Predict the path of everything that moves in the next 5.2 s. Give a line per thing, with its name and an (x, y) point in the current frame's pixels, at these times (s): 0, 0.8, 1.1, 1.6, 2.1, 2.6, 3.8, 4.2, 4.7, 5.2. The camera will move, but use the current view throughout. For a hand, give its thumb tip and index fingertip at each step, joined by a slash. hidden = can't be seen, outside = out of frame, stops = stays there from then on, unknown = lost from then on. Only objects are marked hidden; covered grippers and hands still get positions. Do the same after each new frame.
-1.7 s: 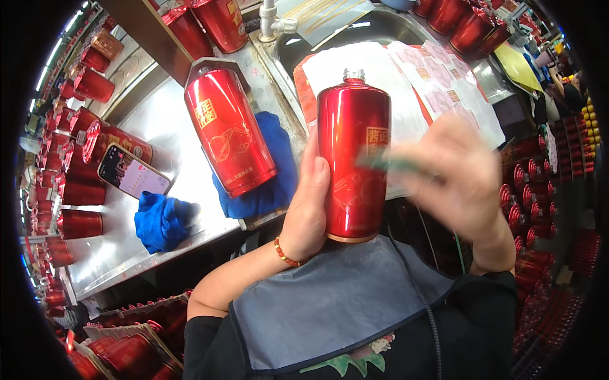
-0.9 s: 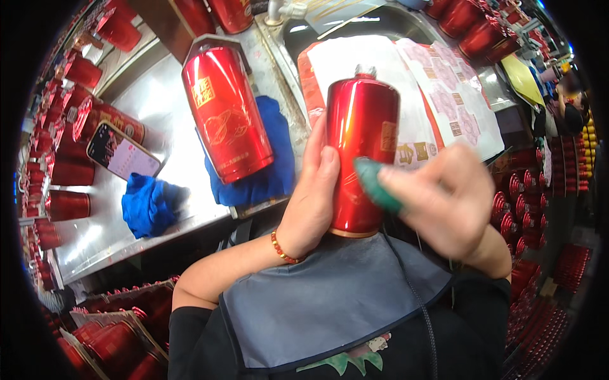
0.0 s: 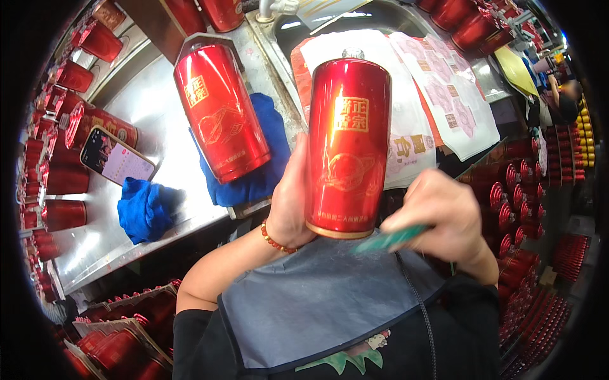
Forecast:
red bottle with gold decals: (348, 147) (394, 177) (376, 185) (367, 186) (366, 187) (360, 180) (351, 180) (367, 184) (486, 101) (508, 62)
green squeegee: (390, 238) (459, 122) (450, 140) (444, 144) (442, 148) (459, 132) (479, 129) (467, 192) (510, 128) (509, 63)
left hand: (298, 134)/(350, 130) (366, 170)/(364, 127) (341, 162)/(387, 171) (334, 158)/(396, 180) (335, 156)/(398, 185) (337, 162)/(386, 180) (361, 202)/(347, 148) (376, 216)/(372, 141) (362, 206)/(356, 126) (298, 218)/(312, 168)
right hand: (393, 238)/(391, 222) (453, 76)/(426, 86) (418, 97)/(387, 103) (409, 96)/(389, 102) (412, 110)/(403, 120) (453, 87)/(419, 103) (466, 137)/(478, 116) (454, 137)/(440, 119) (513, 88)/(510, 87) (515, 49)/(520, 56)

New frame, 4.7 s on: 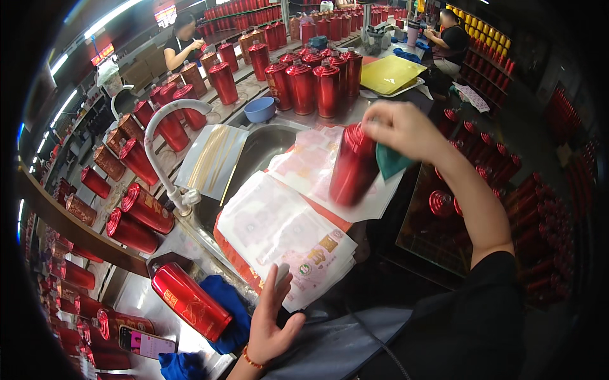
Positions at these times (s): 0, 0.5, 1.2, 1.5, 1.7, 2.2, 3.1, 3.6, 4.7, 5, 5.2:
red bottle with gold decals: (356, 163) (374, 82) stops
red bottle with gold decals: (190, 300) (190, 300) (190, 300) (190, 300) (197, 294) (189, 303) (207, 294) (209, 292) (196, 295) stops
green squeegee: (391, 161) (381, 78) (366, 54) (233, 223) (216, 245) (206, 248) (259, 166) (249, 168) (258, 333) (261, 328) (264, 326)
thin gold decal strip: (231, 178) (231, 178) (231, 178) hidden hidden hidden (233, 184) (225, 180) (215, 332) (217, 331) (222, 328)
left hand: (304, 316)/(272, 267) (263, 343)/(262, 308) (272, 349)/(270, 310) (211, 357)/(198, 331) (178, 308)/(168, 294) (258, 323)/(168, 293) (246, 327)/(186, 303) (247, 328)/(189, 302) (243, 320)/(181, 303) (243, 329)/(184, 304) (234, 326)/(186, 307)
right hand: (365, 130)/(368, 126) (375, 61)/(383, 61) (361, 35)/(362, 27) (194, 219)/(194, 213) (178, 251)/(193, 248) (168, 252)/(190, 258) (239, 169)/(236, 165) (227, 171)/(228, 169) (242, 324)/(204, 308) (241, 321)/(201, 291) (241, 318)/(203, 284)

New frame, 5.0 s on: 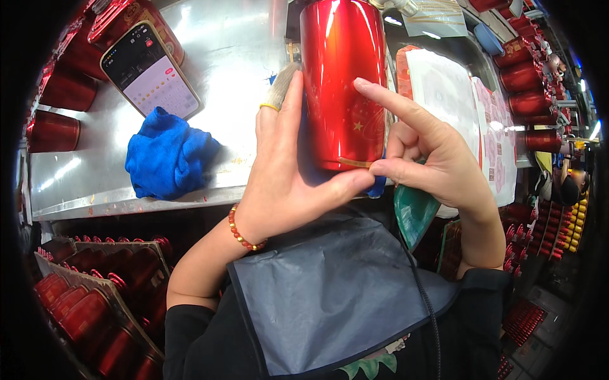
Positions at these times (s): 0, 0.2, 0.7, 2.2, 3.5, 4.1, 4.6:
green squeegee: (415, 213) (417, 213) (413, 208) (409, 207) (421, 215) (415, 209) (407, 203)
thin gold decal strip: (356, 162) (368, 166) (366, 165) (354, 170) (348, 172) (363, 169) (356, 170)
left hand: (354, 179)/(305, 72) (344, 164)/(302, 79) (343, 167)/(297, 85) (308, 193)/(315, 166) (337, 188)/(292, 93) (335, 166)/(293, 84) (338, 173)/(289, 89)
right hand: (377, 173)/(363, 87) (381, 169)/(373, 83) (384, 164)/(390, 86) (377, 162)/(380, 96) (389, 167)/(381, 125) (386, 166)/(394, 169) (376, 160)/(385, 164)

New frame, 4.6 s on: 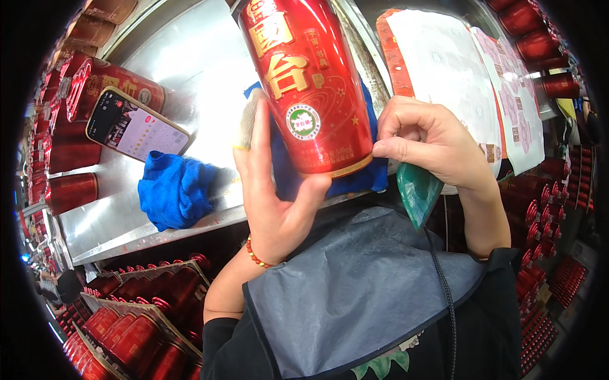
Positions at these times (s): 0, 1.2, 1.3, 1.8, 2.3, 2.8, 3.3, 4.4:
green squeegee: (418, 192) (418, 197) (417, 196) (437, 214) (430, 201) (417, 201) (425, 202) (414, 199)
left hand: (336, 174)/(261, 101) (324, 188)/(285, 141) (325, 204)/(315, 176) (342, 159)/(298, 88) (337, 162)/(280, 92) (325, 205)/(332, 186) (337, 160)/(290, 93) (325, 172)/(280, 104)
right hand: (375, 150)/(388, 152) (373, 155)/(385, 157) (375, 156)/(384, 156) (396, 171)/(405, 170) (392, 156)/(397, 161) (373, 157)/(384, 161) (386, 153)/(390, 155) (369, 159)/(362, 100)

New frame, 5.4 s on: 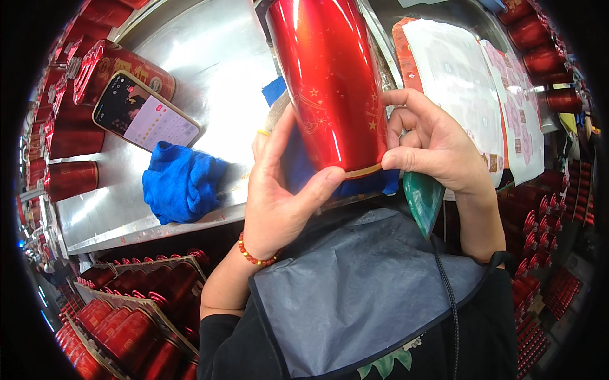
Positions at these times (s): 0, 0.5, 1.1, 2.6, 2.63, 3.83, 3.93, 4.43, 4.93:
red bottle with gold decals: (330, 84) (331, 80) (332, 78) (320, 76) (334, 70) (341, 70) (335, 72) (335, 70) (341, 66)
green squeegee: (422, 200) (424, 201) (405, 63) (392, 63) (403, 61) (408, 64) (398, 64) (392, 62) (402, 53)
left hand: (340, 174)/(295, 104) (337, 205)/(349, 194) (325, 196)/(335, 179) (339, 204)/(341, 185) (343, 201)/(346, 183) (366, 189)/(363, 172) (363, 189)/(361, 172) (363, 188)/(362, 172) (367, 192)/(369, 175)
right hand: (381, 164)/(373, 104) (383, 164)/(374, 102) (347, 25)/(342, 40) (339, 34)/(301, 27) (330, 31)/(293, 20) (358, 39)/(338, 35) (347, 45)/(329, 32) (326, 37)/(324, 29) (347, 38)/(346, 26)

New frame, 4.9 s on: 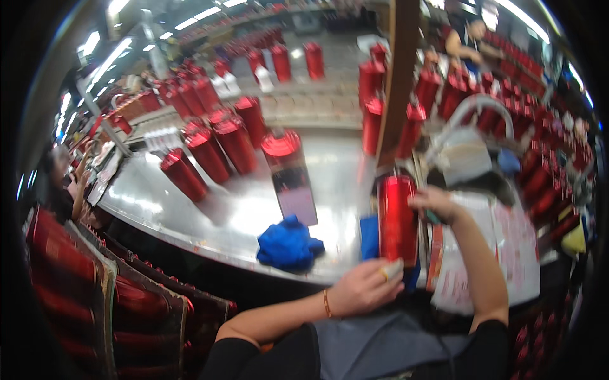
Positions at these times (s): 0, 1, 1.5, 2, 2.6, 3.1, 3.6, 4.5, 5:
green squeegee: (433, 216) (423, 296) (427, 297) (431, 293) (429, 292) (423, 295) stops
left hand: (396, 286)/(400, 273) (382, 272)/(391, 234) (392, 274)/(370, 223) (396, 281)/(383, 218) (388, 271)/(378, 219) (379, 270)/(364, 223) (383, 268)/(364, 223) stops
right hand: (406, 203)/(406, 194) (399, 271)/(415, 230) (403, 269)/(411, 234) (409, 264)/(410, 237) (408, 264)/(407, 236) (400, 267)/(406, 234) stops

